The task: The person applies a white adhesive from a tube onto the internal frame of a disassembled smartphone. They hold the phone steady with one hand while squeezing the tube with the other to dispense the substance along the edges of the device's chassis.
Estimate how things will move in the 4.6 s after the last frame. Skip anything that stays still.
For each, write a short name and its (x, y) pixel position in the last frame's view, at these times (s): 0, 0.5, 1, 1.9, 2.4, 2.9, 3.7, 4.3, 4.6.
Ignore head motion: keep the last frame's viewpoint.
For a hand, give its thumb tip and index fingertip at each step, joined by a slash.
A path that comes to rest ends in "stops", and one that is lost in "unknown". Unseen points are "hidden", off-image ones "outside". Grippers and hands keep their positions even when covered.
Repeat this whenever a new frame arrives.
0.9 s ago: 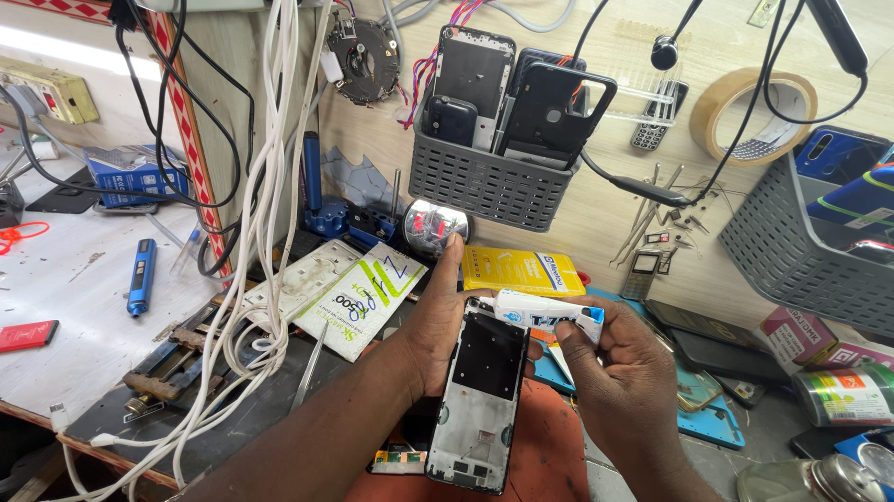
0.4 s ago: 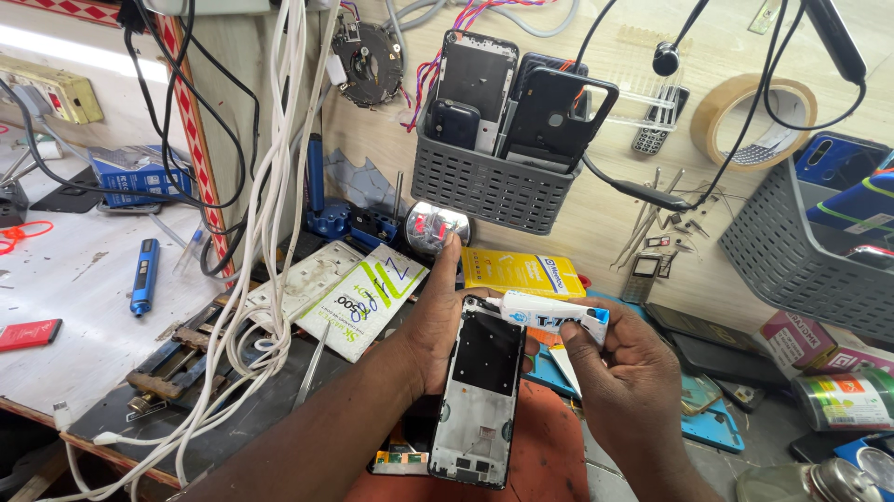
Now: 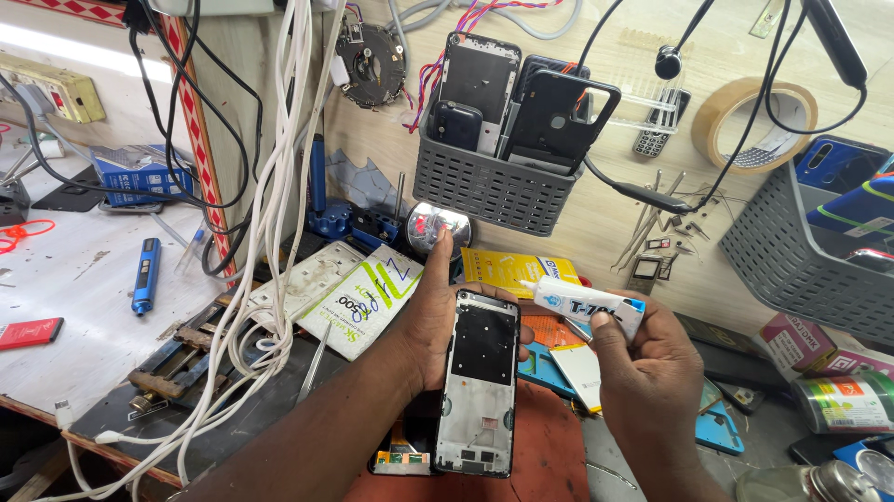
smartphone chassis frame: (479, 383) (477, 381) (478, 380) (477, 378) (476, 375) (476, 373) (477, 372) (470, 354) (448, 322)
white T-7000 adhesive tube: (585, 305) (581, 313) (580, 315) (581, 315) (580, 318) (578, 324) (575, 332) (581, 336) (587, 341)
left hand: (435, 228)/(513, 299) (434, 226)/(509, 296) (435, 226)/(507, 293) (440, 229)/(506, 294) (439, 229)/(503, 291) (439, 228)/(501, 290) (435, 227)/(499, 288) (411, 216)/(480, 269) (361, 206)/(444, 245)
right hand: (599, 318)/(602, 300) (595, 321)/(597, 306) (595, 321)/(596, 308) (596, 321)/(596, 308) (596, 321)/(595, 309) (597, 327)/(594, 314) (594, 333)/(587, 319) (602, 338)/(603, 312) (593, 313)/(588, 307)

